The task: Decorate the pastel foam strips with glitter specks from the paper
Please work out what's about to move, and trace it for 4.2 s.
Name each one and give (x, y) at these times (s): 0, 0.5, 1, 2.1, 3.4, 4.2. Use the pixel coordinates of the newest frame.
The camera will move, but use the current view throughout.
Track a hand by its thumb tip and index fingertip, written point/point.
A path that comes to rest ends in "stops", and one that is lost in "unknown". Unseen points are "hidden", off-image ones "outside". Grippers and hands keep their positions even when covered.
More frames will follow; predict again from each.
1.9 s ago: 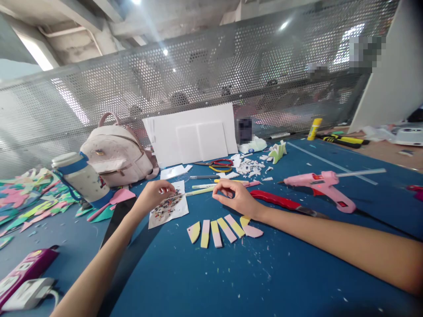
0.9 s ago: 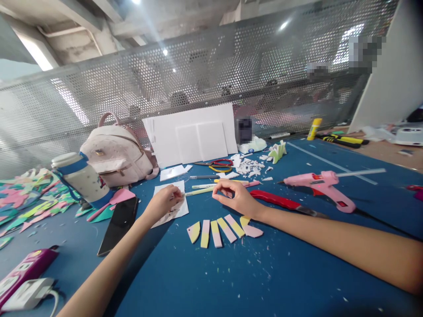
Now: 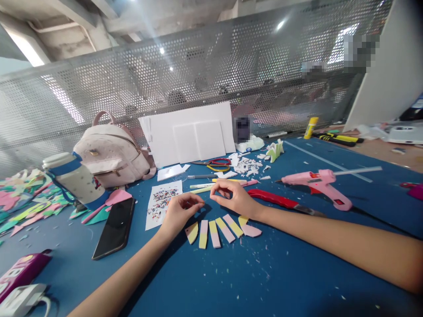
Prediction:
right hand: (212, 196)/(213, 198) (212, 197)/(213, 198) (212, 196)/(213, 198) (212, 195)/(213, 197) (211, 203)/(210, 203) (218, 186)/(215, 184)

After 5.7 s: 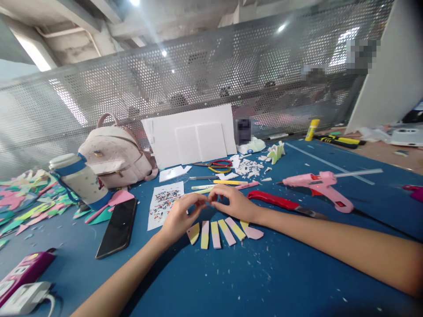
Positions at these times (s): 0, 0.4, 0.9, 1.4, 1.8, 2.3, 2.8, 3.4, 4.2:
tiny glitter speck: hidden hidden hidden hidden (163, 192) (202, 205) stops
left hand: (203, 204)/(208, 202) (163, 192)/(165, 194) (158, 198)/(161, 198) (158, 195)/(160, 196) (158, 194)/(164, 194) (201, 203)/(202, 205) (201, 204)/(202, 201) stops

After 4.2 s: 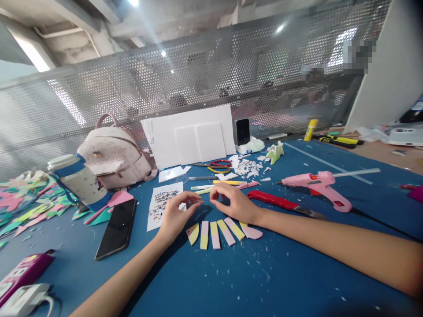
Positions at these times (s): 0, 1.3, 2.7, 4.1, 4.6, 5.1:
left hand: (199, 203)/(201, 201) (199, 203)/(202, 202) (202, 205)/(207, 206) (196, 202)/(200, 197) (196, 203)/(202, 201) (169, 193)/(169, 195)
right hand: (214, 201)/(214, 203) (214, 201)/(214, 203) (213, 204)/(213, 206) (213, 199)/(206, 196) (209, 200)/(209, 202) (212, 196)/(213, 199)

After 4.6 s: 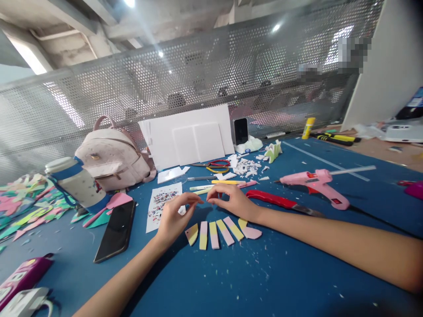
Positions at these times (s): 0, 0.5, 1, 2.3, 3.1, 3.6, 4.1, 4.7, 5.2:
tiny glitter speck: hidden hidden hidden (151, 210) (200, 207) (200, 206) (199, 207) (201, 209) (205, 212)
left hand: (195, 203)/(201, 201) (168, 194)/(168, 196) (148, 210)/(151, 212) (148, 210)/(150, 212) (199, 207)/(199, 202) (197, 206)/(194, 199) (197, 208)/(195, 195) (199, 209)/(199, 209) (202, 211)/(205, 214)
right hand: (208, 201)/(208, 202) (210, 196)/(211, 199) (210, 196)/(211, 200) (210, 197)/(211, 200) (211, 199)/(211, 202) (211, 199)/(211, 202) (211, 200)/(211, 203) (211, 201)/(211, 202) (209, 211)/(210, 212)

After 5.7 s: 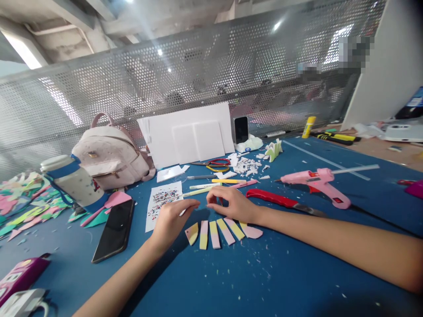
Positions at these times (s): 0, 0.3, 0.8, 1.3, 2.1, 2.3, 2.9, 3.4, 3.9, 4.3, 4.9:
tiny glitter speck: hidden hidden hidden hidden hidden hidden hidden (160, 211) (197, 208) stops
left hand: (195, 205)/(201, 205) (184, 190)/(184, 192) (190, 196)/(190, 198) (198, 207)/(202, 209) (159, 203)/(163, 205) (155, 210)/(158, 214) (158, 216)/(159, 219) (157, 209)/(160, 211) (198, 209)/(196, 209) (199, 206)/(195, 206) (198, 205)/(194, 206)
right hand: (209, 205)/(210, 206) (213, 188)/(214, 191) (215, 186)/(207, 184) (207, 204)/(206, 207) (207, 199)/(209, 201) (208, 199)/(209, 201) (207, 200)/(209, 202) stops

